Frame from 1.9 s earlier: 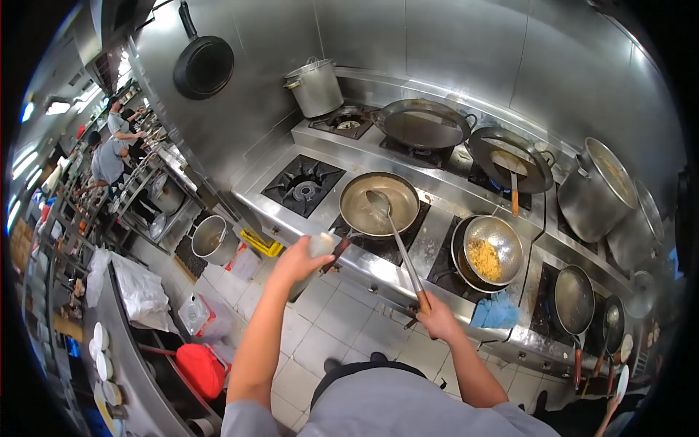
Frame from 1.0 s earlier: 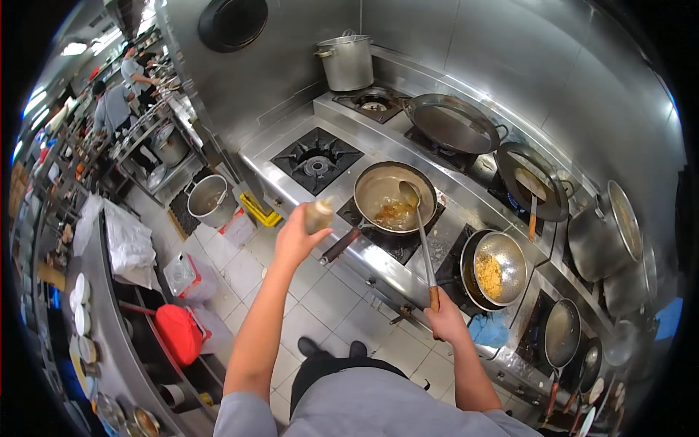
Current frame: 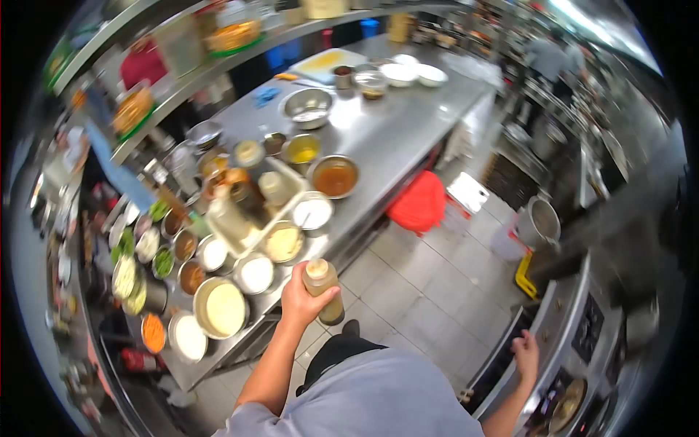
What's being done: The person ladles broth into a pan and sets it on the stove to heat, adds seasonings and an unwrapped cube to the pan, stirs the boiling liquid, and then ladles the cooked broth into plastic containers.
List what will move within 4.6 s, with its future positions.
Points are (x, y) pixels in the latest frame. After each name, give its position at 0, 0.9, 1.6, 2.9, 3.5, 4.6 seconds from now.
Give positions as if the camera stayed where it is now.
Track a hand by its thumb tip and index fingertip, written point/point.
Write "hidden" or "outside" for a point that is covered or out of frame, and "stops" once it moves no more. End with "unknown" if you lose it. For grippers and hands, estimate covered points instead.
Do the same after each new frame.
squeeze bottle of brownish sauce: (323, 291) (237, 226) stops
seasoning cube in gold wrapper: hidden hidden (143, 80) (367, 232) (426, 298) (425, 294)
left hand: (336, 287)/(307, 262) (161, 157)/(156, 157) (137, 86)/(135, 82) (370, 236)/(372, 235) (428, 304)/(437, 292) (425, 293)/(426, 285)
right hand: (517, 342)/(523, 332) (441, 304)/(440, 305) (434, 236)/(431, 233) (381, 242)/(381, 235) (425, 315)/(430, 306) (595, 407)/(595, 406)

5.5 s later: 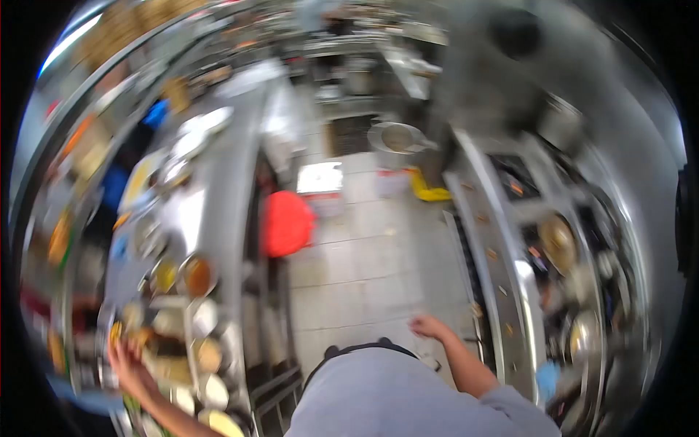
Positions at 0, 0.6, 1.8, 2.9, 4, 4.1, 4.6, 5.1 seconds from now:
long metal ladle with wooden handle: hidden hidden (555, 268) (553, 270) (482, 176) (441, 185) (356, 178) (302, 148)
right hand: (411, 325)/(412, 325) (388, 306)/(386, 302) (561, 305)/(548, 287) (544, 282)/(549, 282) (473, 214)/(470, 222) (440, 217)/(441, 221) (354, 193)/(358, 197) (314, 150)/(318, 151)

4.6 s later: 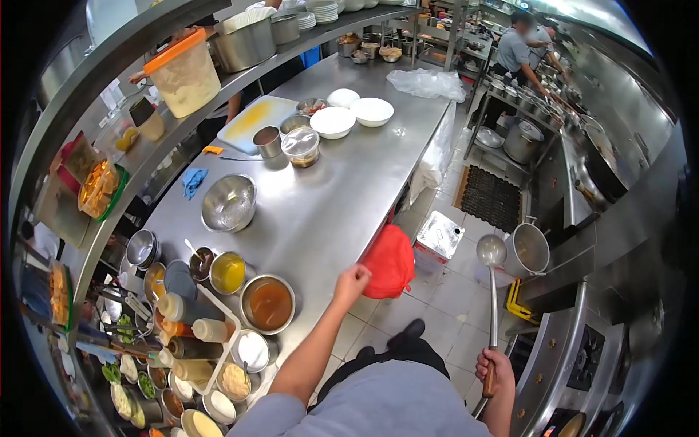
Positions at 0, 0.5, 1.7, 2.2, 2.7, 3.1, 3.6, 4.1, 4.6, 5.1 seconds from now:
long metal ladle with wooden handle: (494, 312) (465, 223) (353, 144) (335, 151) stops
clear plastic container lid: (300, 141) (302, 139) (270, 158) (268, 178) stops
left hand: (368, 271)/(366, 272) (322, 146)/(314, 143) (277, 158)/(275, 160) (272, 181)/(269, 183) stops
right hand: (487, 348)/(487, 353) (482, 265)/(484, 268) (384, 173)/(374, 163) (360, 173)/(356, 159) (358, 172)/(354, 156) (359, 170)/(354, 152) (357, 168)/(354, 151) (355, 169)/(353, 153) (353, 171)/(352, 157) (357, 168)/(355, 152)

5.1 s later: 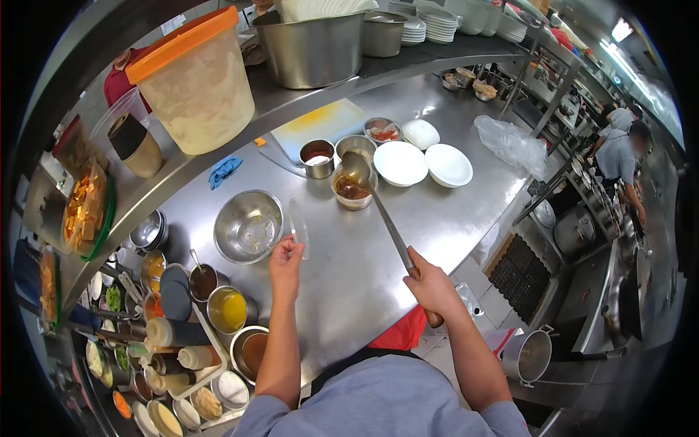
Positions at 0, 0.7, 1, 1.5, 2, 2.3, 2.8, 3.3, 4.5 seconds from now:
long metal ladle with wooden handle: (393, 233) (392, 232) (388, 239) (389, 233) (399, 231) (407, 233) (510, 311) (543, 414) hidden
clear plastic container lid: (298, 228) (294, 229) (296, 228) (294, 229) (301, 222) (313, 199) (358, 181) (359, 177) hidden
left hand: (301, 244)/(296, 246) (297, 245)/(291, 247) (298, 245)/(293, 248) (297, 245)/(292, 247) (305, 238)/(299, 239) (322, 215)/(315, 217) (363, 195)/(362, 190) (367, 201)/(358, 191) (383, 396)/(383, 392)
right hand: (410, 277)/(416, 247) (408, 278)/(415, 249) (402, 279)/(407, 254) (404, 272)/(408, 250) (414, 267)/(413, 248) (430, 268)/(417, 257) (511, 362)/(508, 345) outside/(526, 433) outside

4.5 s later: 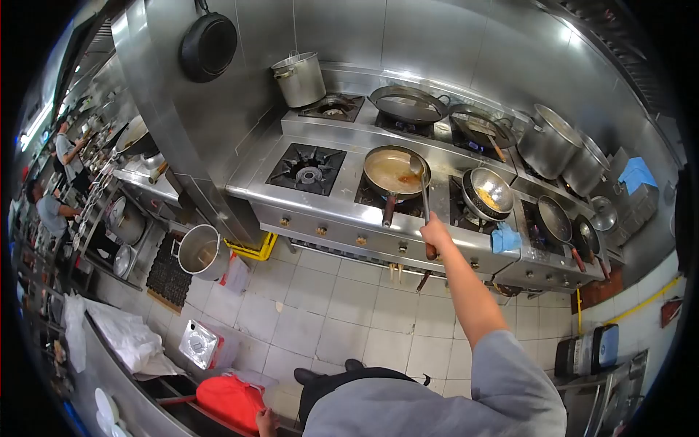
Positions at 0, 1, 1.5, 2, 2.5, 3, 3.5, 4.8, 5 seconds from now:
long metal ladle with wooden handle: (425, 203) (423, 197) (406, 203) (431, 202) (432, 205) (421, 206) (427, 205) (406, 198) (406, 198)
left hand: (269, 404)/(268, 404) (259, 376)/(259, 376) (274, 376)/(273, 375) (292, 361)/(291, 363) (283, 359)/(282, 360) (279, 345)/(279, 347) (272, 367)/(271, 369) (298, 340)/(295, 339) (333, 320)/(331, 318)
right hand: (425, 223)/(429, 212) (418, 227)/(427, 216) (413, 211)/(411, 210) (440, 225)/(441, 213) (440, 222)/(444, 210) (432, 225)/(432, 217) (425, 232)/(433, 217) (477, 313)/(481, 309) (499, 276)/(500, 270)

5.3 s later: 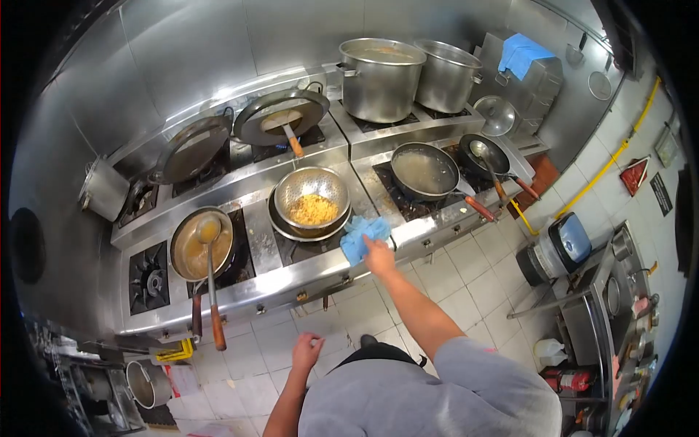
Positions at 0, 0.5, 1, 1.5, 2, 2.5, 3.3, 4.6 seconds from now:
long metal ladle with wooden handle: (211, 282) (211, 282) (211, 282) (211, 282) (211, 282) (211, 282) (244, 261) (204, 271)
left hand: (320, 338)/(315, 337) (361, 253)/(359, 244) (349, 263)/(348, 255) (307, 427)/(306, 427) (294, 435)/(292, 432) outside outside outside/(229, 435)
right hand: (366, 252)/(364, 237) (369, 239)/(369, 241) (374, 244)/(371, 242) (413, 338)/(420, 340) (326, 361)/(326, 354) (263, 335)/(259, 353) (264, 295)/(259, 273) (206, 312)/(209, 300)

